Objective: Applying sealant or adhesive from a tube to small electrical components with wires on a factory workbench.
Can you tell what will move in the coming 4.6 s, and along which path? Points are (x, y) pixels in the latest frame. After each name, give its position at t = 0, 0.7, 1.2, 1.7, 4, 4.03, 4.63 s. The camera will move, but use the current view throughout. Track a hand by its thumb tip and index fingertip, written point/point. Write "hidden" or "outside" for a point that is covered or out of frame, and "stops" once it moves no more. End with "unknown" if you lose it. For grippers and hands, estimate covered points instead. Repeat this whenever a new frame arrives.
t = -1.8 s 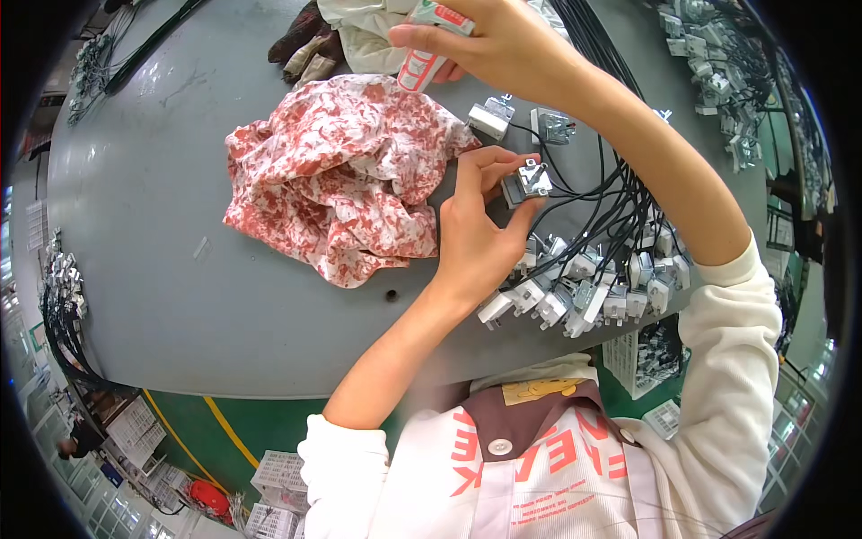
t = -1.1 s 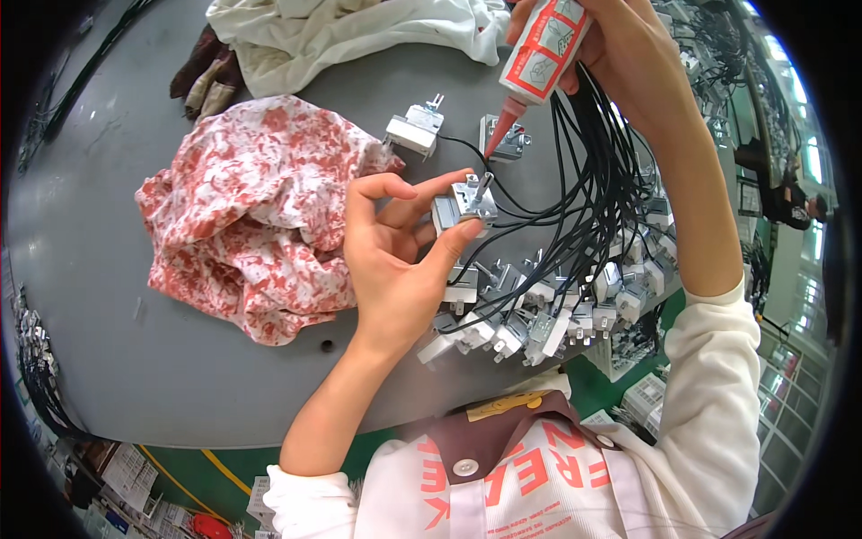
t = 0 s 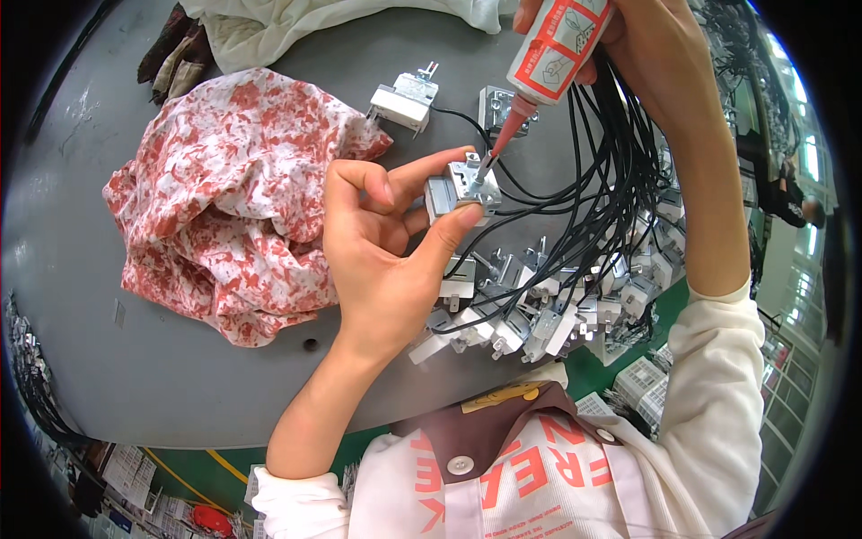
red and white sealant tube: (556, 50) (562, 56) (567, 58) (606, 63) (594, 65) (592, 63) (570, 81)
wired metal and white component 1: (462, 191) (464, 191) (461, 192) (460, 188) (470, 155) stops
wired metal and white component 2: (430, 345) (430, 345) (430, 345) (430, 345) (423, 219) stops
left hand: (470, 210)/(389, 190) (470, 207)/(387, 192) (469, 204)/(386, 191) (467, 202)/(386, 193) (437, 253)/(375, 180) (437, 250)/(371, 182) (434, 258)/(363, 206)
right hand: outside outside outside outside/(571, 2) outside outside outside/(548, 8)

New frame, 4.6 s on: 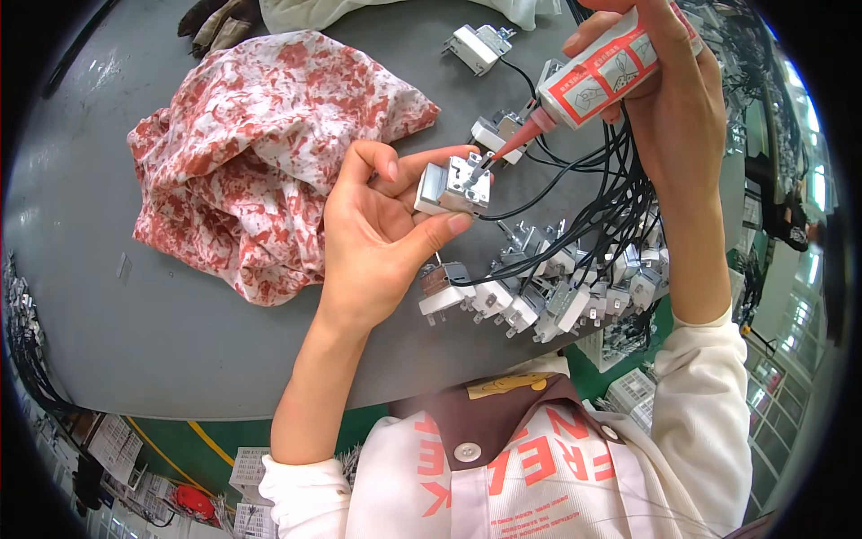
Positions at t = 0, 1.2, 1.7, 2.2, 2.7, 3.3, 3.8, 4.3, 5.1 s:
red and white sealant tube: (602, 73) (606, 79) (618, 78) (621, 95) (685, 129) (633, 53) (631, 51) (572, 54) (563, 53)
wired metal and white component 2: (454, 186) (457, 186) (458, 186) (460, 184) (430, 150) (435, 117) stops
wired metal and white component 3: (444, 290) (444, 290) (444, 290) (444, 290) (444, 290) (419, 318) (389, 233) (432, 190) (433, 195)
left hand: (467, 222)/(403, 167) (464, 219)/(394, 178) (466, 219)/(396, 181) (468, 214)/(396, 181) (443, 178)/(387, 154) (446, 322)/(426, 296) (437, 256)/(386, 206) (461, 214)/(438, 151) (464, 220)/(442, 157)
right hand: outside/(587, 11) outside/(584, 25) outside/(589, 18) (682, 101)/(622, 62) (739, 124)/(694, 33) (704, 18)/(639, 0) (696, 8)/outside outside (711, 8)/outside

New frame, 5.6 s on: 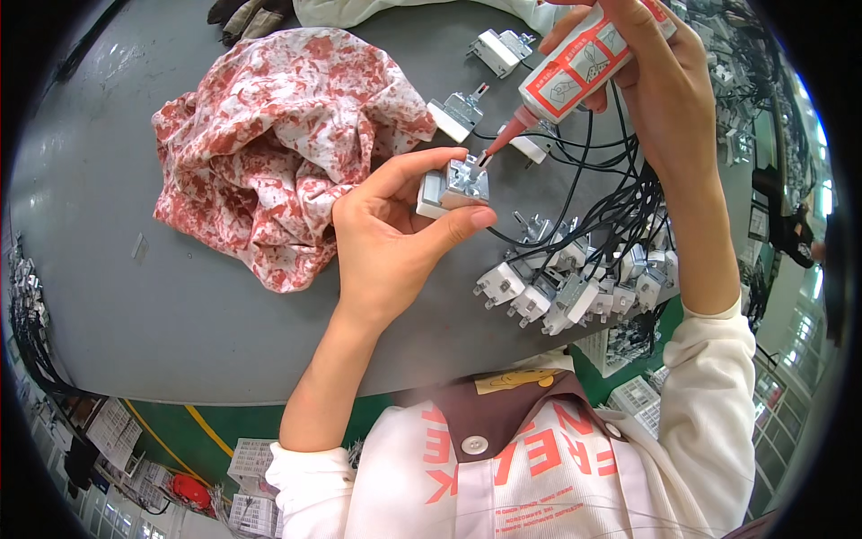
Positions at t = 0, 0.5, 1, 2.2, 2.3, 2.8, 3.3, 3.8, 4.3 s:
red and white sealant tube: (579, 63) (581, 66) (585, 67) (636, 73) (635, 66) (637, 66) (634, 59) (608, 59) (554, 52)
wired metal and white component 3: (454, 189) (457, 188) (457, 187) (392, 123) stops
wired metal and white component 4: (535, 233) (535, 233) (535, 233) (535, 233) (535, 233) (535, 233) (522, 234) (449, 200) (458, 203)
left hand: (481, 213)/(462, 152) (485, 211)/(462, 154) (485, 208)/(462, 154) (492, 228)/(484, 205) (499, 234)/(486, 195) (500, 238)/(513, 201) (515, 251)/(516, 205) (461, 224)/(446, 163) (461, 222)/(455, 161)
right hand: outside/(558, 8) outside/(571, 15) outside/(563, 21) (708, 29)/(637, 15) (707, 28)/(636, 12) (699, 22)/(636, 12) (696, 18)/(634, 7) outside outside

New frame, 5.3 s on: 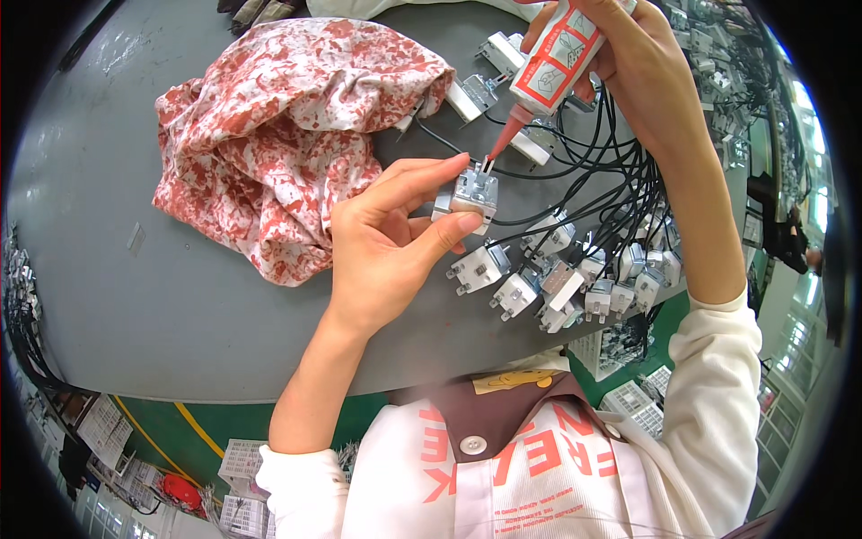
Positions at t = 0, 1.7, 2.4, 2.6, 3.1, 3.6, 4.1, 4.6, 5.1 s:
red and white sealant tube: (558, 58) (628, 100) (303, 93) outside (495, 161) (293, 6) outside (314, 68) (632, 101)
red-stained white cloth: (283, 141) (283, 141) (260, 159) (241, 152) (302, 157) (266, 172) (268, 135) (253, 156) (288, 148)
wired metal and white component 4: (467, 198) (477, 194) (474, 192) (474, 190) (470, 207) (468, 186) (468, 221) stops
left hand: (471, 223)/(467, 158) (477, 218)/(477, 160) (475, 220)/(473, 163) (471, 219)/(469, 164) (471, 219)/(434, 147) (472, 217)/(460, 170) (354, 151)/(265, 135) (305, 143)/(279, 131) (224, 222)/(177, 249)
right hand: outside/(531, 7) (596, 100)/outside (331, 87)/(312, 72) (362, 27)/outside (530, 159)/(486, 140) (298, 77)/(328, 9) outside (246, 13)/(299, 84) (675, 17)/(623, 63)

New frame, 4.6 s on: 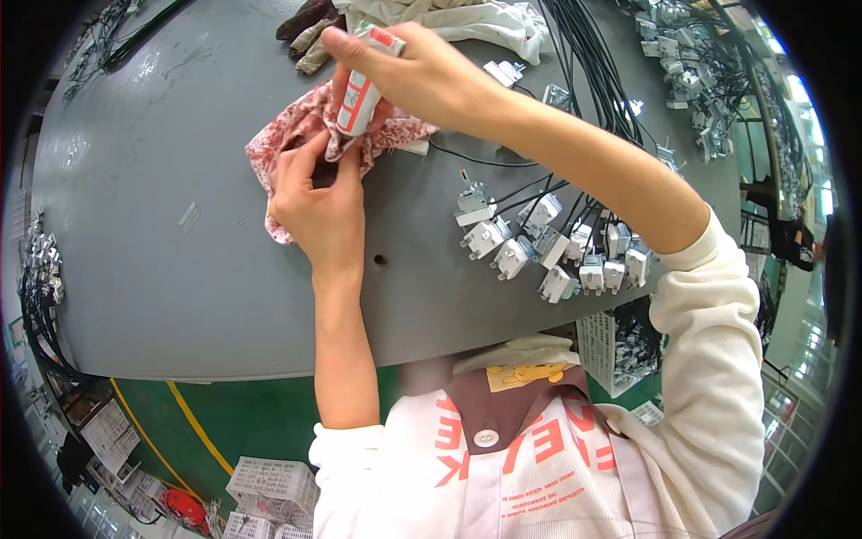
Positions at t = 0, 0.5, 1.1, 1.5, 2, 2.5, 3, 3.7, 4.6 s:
red and white sealant tube: (365, 84) (580, 94) (576, 114) (576, 103) (578, 99) (579, 97) (590, 101) (559, 108) (552, 115)
red-stained white cloth: (317, 141) (346, 135) stops
wired metal and white component 4: (473, 205) (473, 205) (485, 141) (465, 145) stops
wired metal and white component 5: (485, 237) (485, 237) (485, 237) (470, 227) (458, 201) (502, 230) (488, 221) stops
left hand: (350, 142)/(330, 132) (291, 185)/(255, 196) (498, 238)/(475, 173) (482, 223)/(474, 204) (466, 222)/(480, 186) (493, 257)/(499, 210) (495, 217)/(494, 206) (498, 219)/(495, 199) (502, 223)/(496, 203)
right hand: (326, 41)/(351, 95) (604, 25)/(568, 68) (595, 44)/(571, 89) (605, 42)/(571, 73) (607, 44)/(577, 66) (600, 44)/(583, 60) (631, 20)/(587, 56) (567, 20)/(545, 80) (548, 30)/(539, 95)

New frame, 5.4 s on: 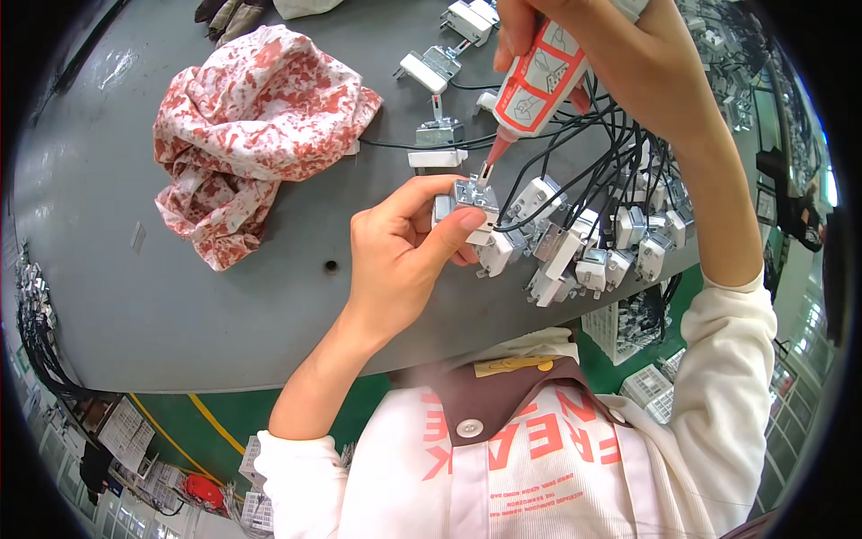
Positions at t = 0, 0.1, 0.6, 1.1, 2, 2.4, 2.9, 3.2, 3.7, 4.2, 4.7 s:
red and white sealant tube: (543, 75) (552, 83) (653, 80) (589, 32) (615, 52) (572, 36) (557, 46) (552, 46) (548, 51) stops
wired metal and white component 5: (466, 210) (464, 211) (429, 164) (406, 159) stops
wired metal and white component 6: (497, 251) (497, 251) (497, 251) (497, 251) (442, 197) stops
left hand: (477, 211)/(471, 186) (476, 211)/(471, 186) (442, 188)/(419, 147) (425, 235)/(428, 222) (387, 172)/(453, 172) stops

